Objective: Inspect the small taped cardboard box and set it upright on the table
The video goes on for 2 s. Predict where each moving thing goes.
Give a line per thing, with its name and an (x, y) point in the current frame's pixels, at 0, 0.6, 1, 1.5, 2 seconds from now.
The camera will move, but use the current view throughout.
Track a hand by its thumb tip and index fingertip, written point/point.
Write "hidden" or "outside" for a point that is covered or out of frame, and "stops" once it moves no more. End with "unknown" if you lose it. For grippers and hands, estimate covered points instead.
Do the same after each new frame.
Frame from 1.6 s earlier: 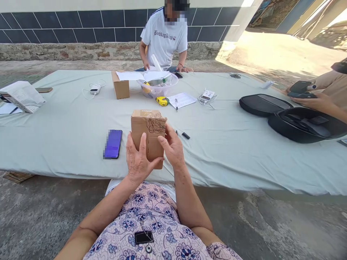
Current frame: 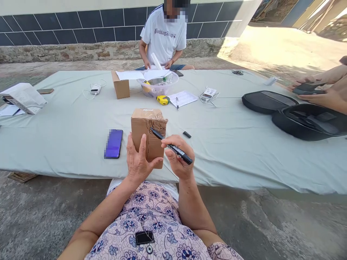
small taped cardboard box: (149, 136) (149, 136) (149, 134) (151, 124) (153, 124)
black marker pen: (172, 147) (179, 147) (178, 135) (177, 137) (176, 139)
left hand: (161, 156)/(144, 135) (161, 157)/(144, 135) (160, 155)/(144, 135) (151, 146)/(146, 132) (123, 145)/(120, 133)
right hand: (167, 149)/(161, 143) (182, 150)/(172, 143) (172, 136)/(174, 130) (172, 141)/(174, 135) (178, 139)/(178, 133)

